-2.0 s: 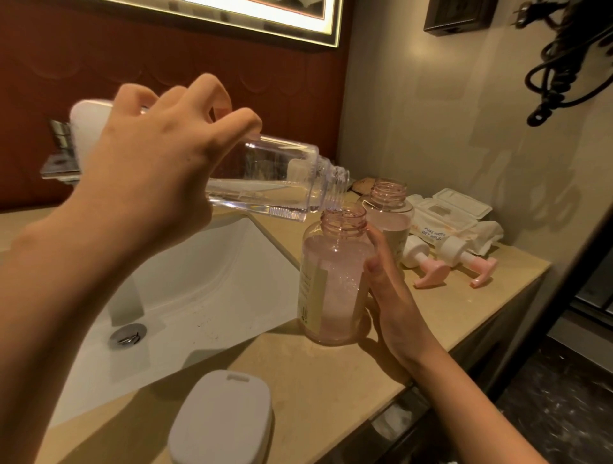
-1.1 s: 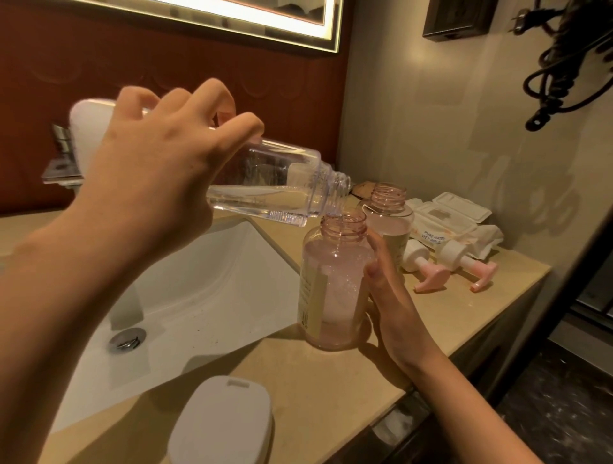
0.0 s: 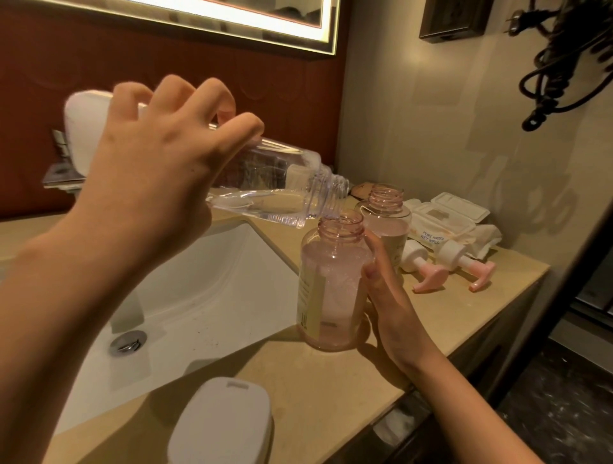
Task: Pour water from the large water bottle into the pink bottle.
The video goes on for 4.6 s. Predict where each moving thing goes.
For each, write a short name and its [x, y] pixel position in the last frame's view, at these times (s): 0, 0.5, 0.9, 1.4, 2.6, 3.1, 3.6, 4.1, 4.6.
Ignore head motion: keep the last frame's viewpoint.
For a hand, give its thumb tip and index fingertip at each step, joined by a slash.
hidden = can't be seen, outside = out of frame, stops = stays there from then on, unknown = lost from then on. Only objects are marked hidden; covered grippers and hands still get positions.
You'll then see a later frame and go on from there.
large clear water bottle: [218, 168] [218, 166] [220, 165] [218, 152] [209, 124] [210, 121] [227, 102] [269, 79] [319, 56]
left hand: [190, 177]/[241, 124] [186, 170]/[248, 107] [189, 166]/[251, 104] [193, 157]/[254, 105] [247, 126]/[268, 83] [264, 127]/[272, 84] [241, 118]/[287, 89] [266, 114]/[334, 81] [285, 102]/[383, 86]
right hand: [368, 264]/[353, 223] [368, 265]/[353, 223] [368, 266]/[352, 221] [372, 268]/[357, 220] [372, 265]/[353, 215] [357, 277]/[342, 217] [371, 270]/[354, 217] [383, 268]/[361, 212] [357, 261]/[355, 223]

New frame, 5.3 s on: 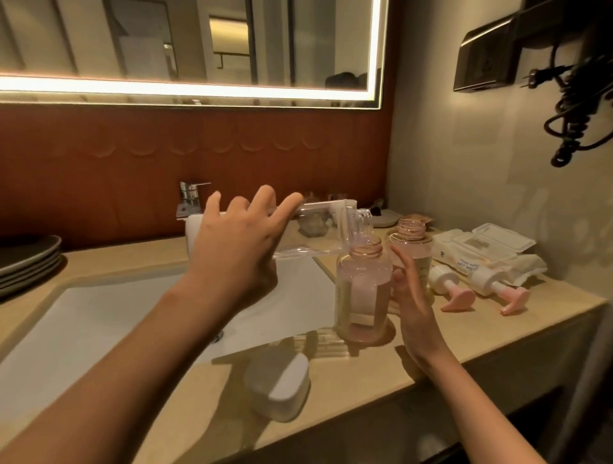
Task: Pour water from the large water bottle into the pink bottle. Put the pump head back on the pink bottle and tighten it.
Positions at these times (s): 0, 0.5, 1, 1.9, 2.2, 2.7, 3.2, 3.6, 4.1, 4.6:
large clear water bottle: [278, 232] [211, 285] [194, 309] [191, 316] [191, 316] [205, 306] [209, 309] [207, 310] [203, 311] [201, 311]
white bottle cap: [278, 383] [278, 383] [275, 380] [182, 180] [172, 213] [170, 221] [168, 231] [151, 236] [177, 227] [174, 230]
left hand: [279, 252]/[304, 186] [241, 312]/[195, 247] [234, 335]/[171, 275] [53, 313]/[110, 295] [170, 307]/[130, 268] [247, 355]/[147, 278] [252, 355]/[164, 281] [244, 361]/[178, 284] [243, 357]/[175, 284] [245, 352]/[176, 286]
right hand: [398, 275]/[389, 237] [365, 315]/[359, 292] [243, 405]/[244, 334] [140, 185]/[159, 135] [129, 225]/[127, 185] [104, 248]/[136, 198] [112, 210]/[131, 184] [72, 196]/[204, 209] [96, 229]/[132, 212] [85, 213]/[178, 220]

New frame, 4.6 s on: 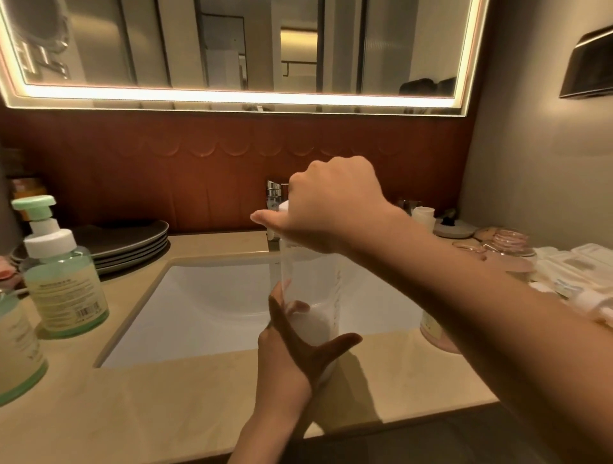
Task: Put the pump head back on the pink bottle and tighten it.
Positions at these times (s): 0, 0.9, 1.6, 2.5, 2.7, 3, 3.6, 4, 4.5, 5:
large clear water bottle: [310, 297] [450, 218] [453, 230] stops
white bottle cap: [308, 222] [465, 170] [457, 188] stops
translucent pink bottle: [445, 316] [445, 316] [445, 316] [457, 299] stops
pink and white pump head: [555, 308] [555, 308] [555, 308] [555, 308] [572, 283] outside [582, 137] [494, 199] [474, 223] [473, 235]
left hand: [363, 337]/[291, 271] [395, 253]/[388, 235] [452, 268]/[430, 245] [506, 330]/[434, 247] [502, 328]/[435, 248] [508, 336]/[443, 250] [510, 330]/[443, 247] [508, 323]/[439, 243] [507, 318]/[443, 247] [504, 322]/[444, 248]
right hand: [249, 202]/[313, 214] [439, 172]/[454, 165] [436, 190]/[452, 162] [547, 301]/[567, 313] [587, 277]/[592, 276] outside [601, 79]/[609, 83] [481, 167]/[494, 161] [453, 197]/[465, 183] [449, 230]/[465, 198]

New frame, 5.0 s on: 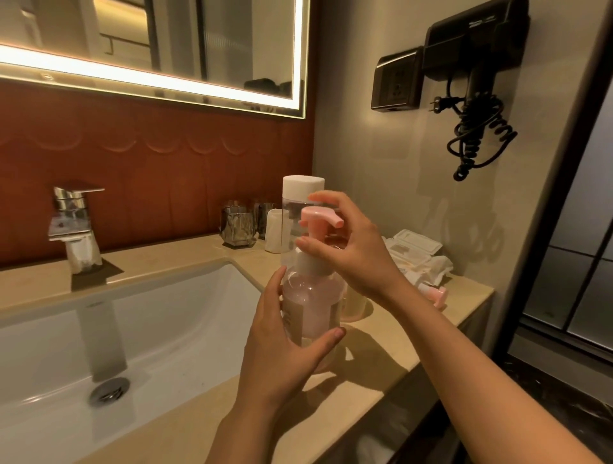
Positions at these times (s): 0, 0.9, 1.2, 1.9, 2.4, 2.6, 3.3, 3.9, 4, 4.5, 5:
translucent pink bottle: [312, 312] [312, 313] [312, 313] [314, 315] [315, 316] [313, 315] [313, 315] [313, 315] [312, 316] [358, 321] [395, 283]
pink and white pump head: [316, 242] [315, 244] [316, 242] [320, 245] [318, 246] [320, 244] [320, 244] [319, 245] [320, 245] [367, 246] [404, 223]
left hand: [355, 331]/[291, 258] [355, 330]/[294, 259] [347, 329]/[297, 262] [342, 329]/[299, 266] [347, 328]/[298, 263] [343, 329]/[296, 261] [345, 330]/[296, 262] [347, 330]/[300, 266] [346, 332]/[303, 268] [368, 350]/[323, 274] [319, 307]/[331, 305]
right hand: [292, 238]/[305, 200] [312, 250]/[298, 238] [288, 260]/[310, 240] [292, 261]/[313, 241] [318, 254]/[312, 235] [289, 252]/[322, 236] [284, 256]/[319, 239] [297, 258]/[303, 238] [296, 258]/[306, 236] [341, 264]/[354, 231] [379, 234]/[391, 226]

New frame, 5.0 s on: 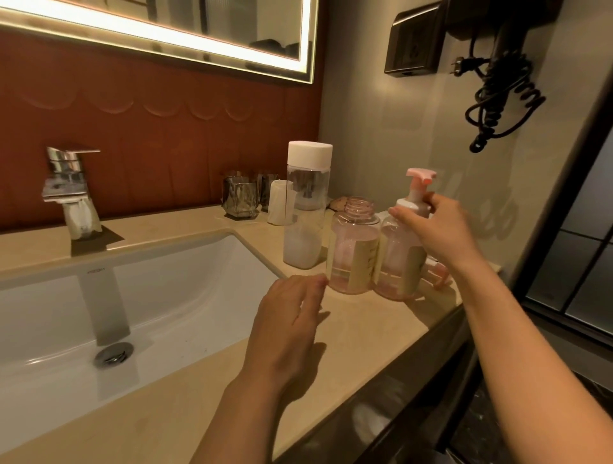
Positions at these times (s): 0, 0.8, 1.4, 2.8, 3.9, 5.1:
translucent pink bottle: [352, 249] [352, 249] [350, 244] [346, 293] stops
pink and white pump head: [436, 271] [436, 271] [436, 271] [447, 271] [499, 95] [372, 188]
left hand: [324, 276]/[336, 276] [310, 298]/[331, 298] [306, 307]/[325, 306] [309, 277]/[296, 308] [312, 282]/[294, 317] [306, 277]/[309, 282]
right hand: [388, 205]/[401, 197] [362, 230]/[399, 193] [320, 241]/[382, 186] [436, 264]/[456, 256] [524, 41]/[533, 34] [364, 160]/[375, 144]

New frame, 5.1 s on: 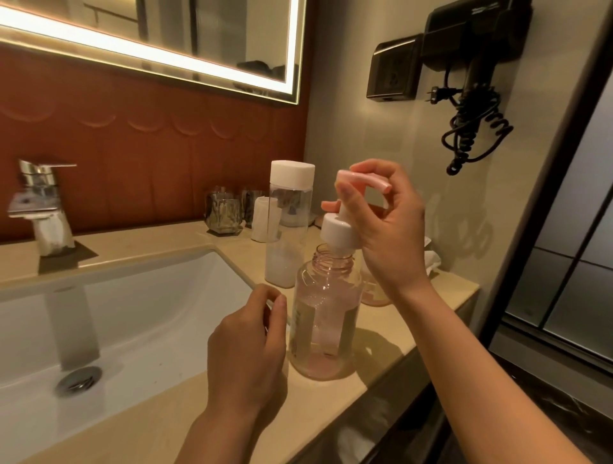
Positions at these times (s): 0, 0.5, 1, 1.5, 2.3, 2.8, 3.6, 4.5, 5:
pink and white pump head: [347, 212] [339, 239] [339, 236] [339, 237] [339, 236] [337, 236] [325, 239] stops
left hand: [285, 298]/[287, 303] [315, 300]/[303, 286] [357, 349]/[315, 271] [352, 350]/[325, 284] [349, 348]/[318, 279] [349, 344]/[318, 287] [359, 358]/[311, 273] [348, 350]/[308, 283] [353, 352]/[306, 278]
right hand: [341, 183]/[351, 168] [328, 221]/[338, 196] [328, 243]/[326, 200] [311, 242]/[322, 217] [331, 216]/[321, 210] [311, 249]/[336, 238] [327, 251]/[317, 235] [298, 270]/[308, 240] [314, 248]/[289, 230]

